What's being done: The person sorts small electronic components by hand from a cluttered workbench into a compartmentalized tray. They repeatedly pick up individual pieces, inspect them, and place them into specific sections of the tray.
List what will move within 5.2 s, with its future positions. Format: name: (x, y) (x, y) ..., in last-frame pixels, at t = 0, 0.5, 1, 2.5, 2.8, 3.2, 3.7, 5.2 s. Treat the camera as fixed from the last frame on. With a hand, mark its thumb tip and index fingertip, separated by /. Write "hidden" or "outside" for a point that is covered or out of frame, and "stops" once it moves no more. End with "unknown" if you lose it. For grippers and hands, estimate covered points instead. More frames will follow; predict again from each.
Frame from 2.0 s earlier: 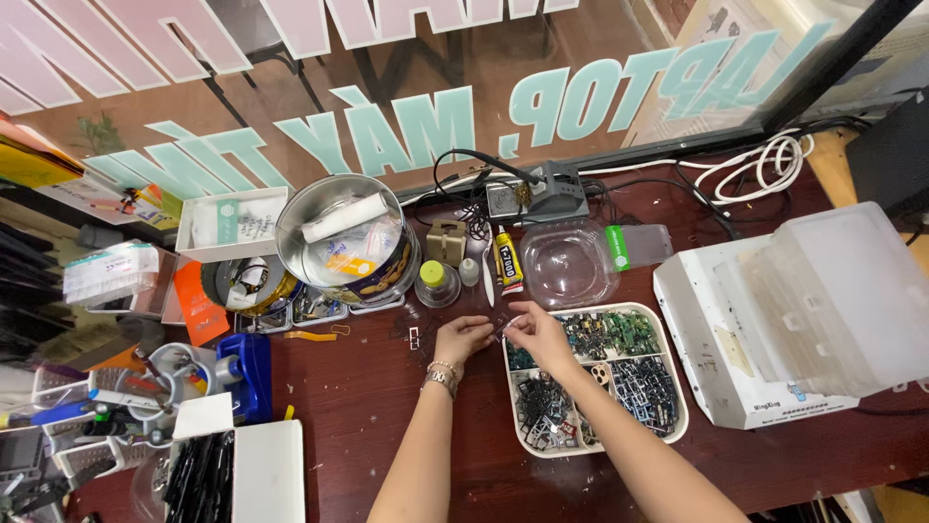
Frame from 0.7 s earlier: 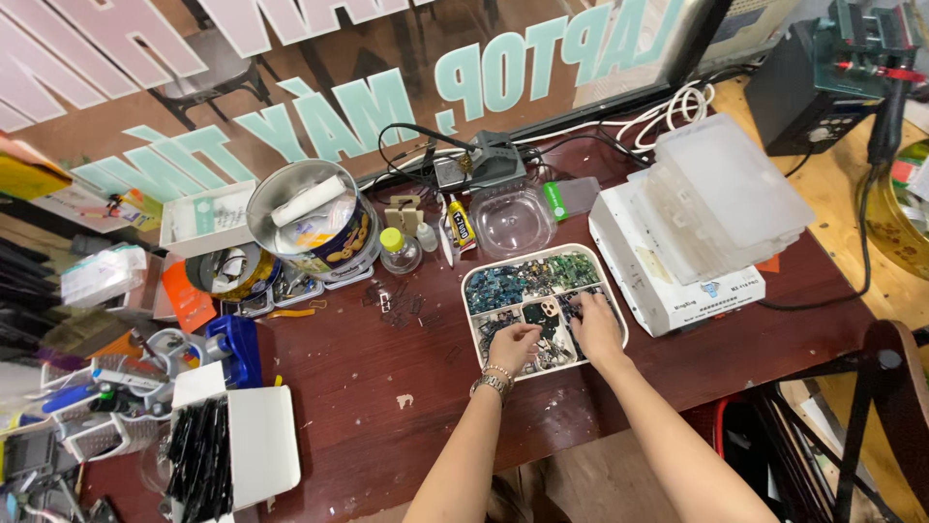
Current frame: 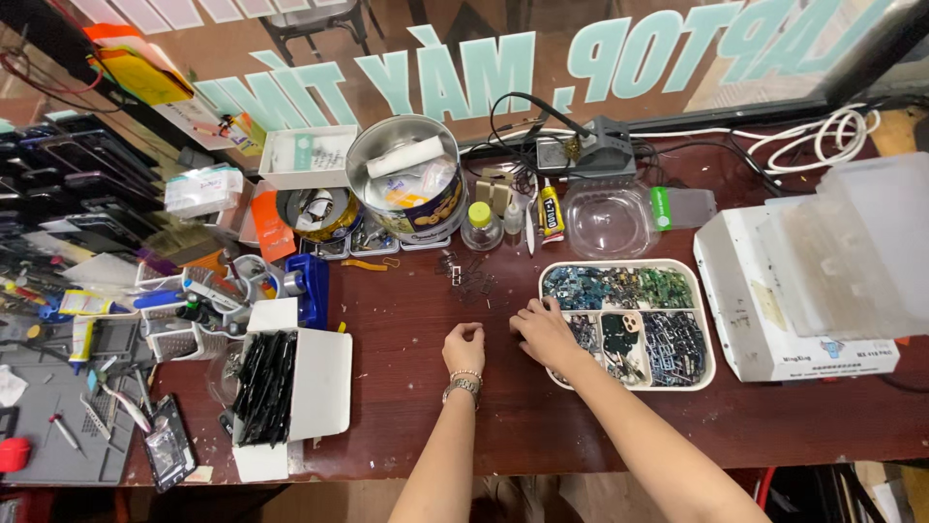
left hand: (479, 330)/(479, 327) (493, 315)/(489, 307) (500, 315)/(493, 316) (623, 339)/(625, 329) (553, 311)/(555, 307) (459, 300)/(457, 298) (454, 282)/(451, 275) (549, 311)/(552, 309)
right hand: (522, 346)/(517, 334) (517, 325)/(517, 314) (515, 309)/(521, 305) (662, 336)/(671, 319) (569, 315)/(571, 303) (498, 295)/(498, 284) (492, 290)/(488, 277) (586, 312)/(584, 307)

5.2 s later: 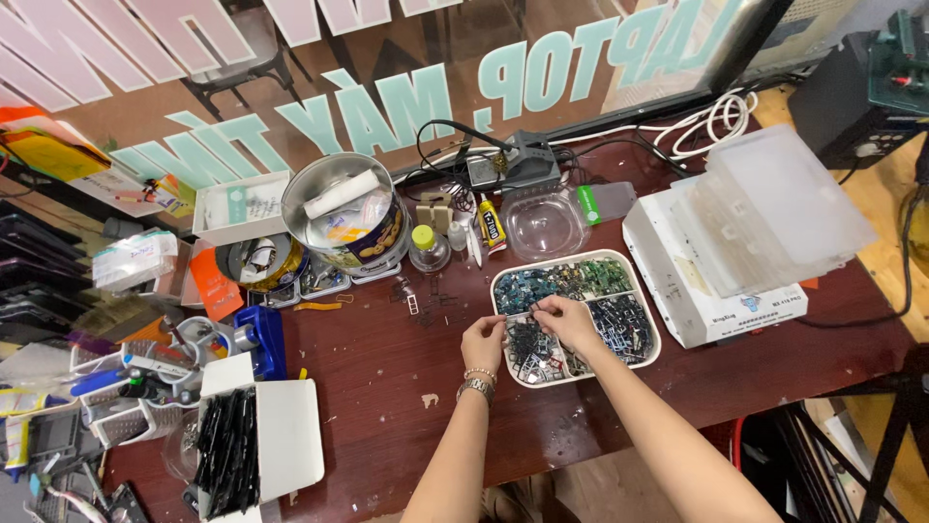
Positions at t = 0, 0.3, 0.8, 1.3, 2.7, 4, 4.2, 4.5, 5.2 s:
small black frame component: (528, 315) (544, 310) (615, 303) hidden hidden hidden hidden hidden hidden
small black frame component: hidden hidden hidden hidden (437, 323) (545, 316) (566, 315) (611, 305) hidden
left hand: (501, 322)/(504, 319) (540, 312)/(541, 313) (577, 319)/(585, 314) (488, 309)/(492, 305) (425, 320)/(419, 317) (546, 324)/(544, 324) (564, 325)/(563, 325) (575, 323)/(577, 322) (416, 330)/(414, 330)
right hand: (535, 315)/(533, 311) (552, 317)/(550, 309) (617, 313)/(617, 297) (499, 303)/(497, 292) (443, 325)/(447, 319) (552, 318)/(552, 313) (578, 317)/(573, 309) (610, 313)/(614, 294) (450, 315)/(451, 303)

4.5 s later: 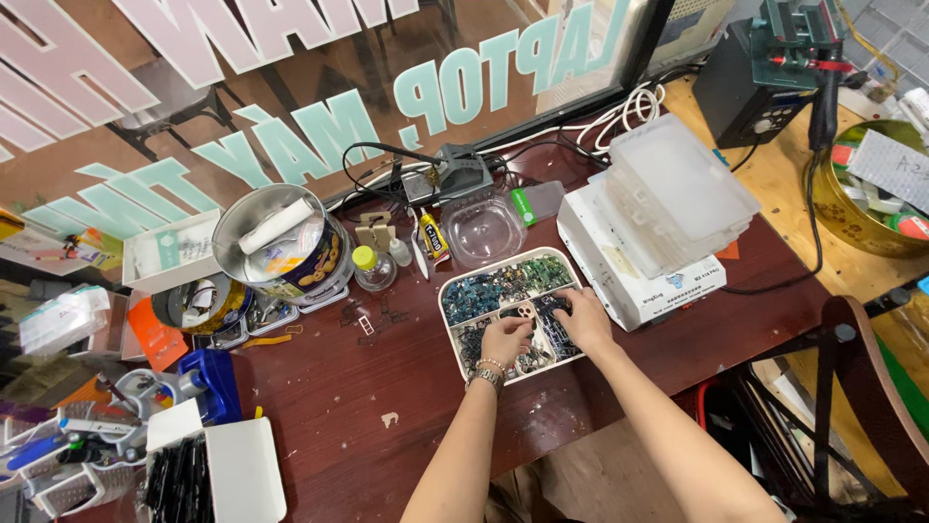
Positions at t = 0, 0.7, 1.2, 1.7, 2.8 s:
small black frame component: hidden (387, 324) (383, 322) (380, 320) (557, 308)
left hand: (527, 325)/(530, 324) (373, 351)/(372, 351) (362, 335)/(351, 339) (368, 324)/(364, 326) (530, 339)/(531, 331)
right hand: (558, 312)/(559, 293) (405, 332)/(405, 320) (397, 332)/(393, 316) (380, 326)/(384, 323) (557, 315)/(560, 299)

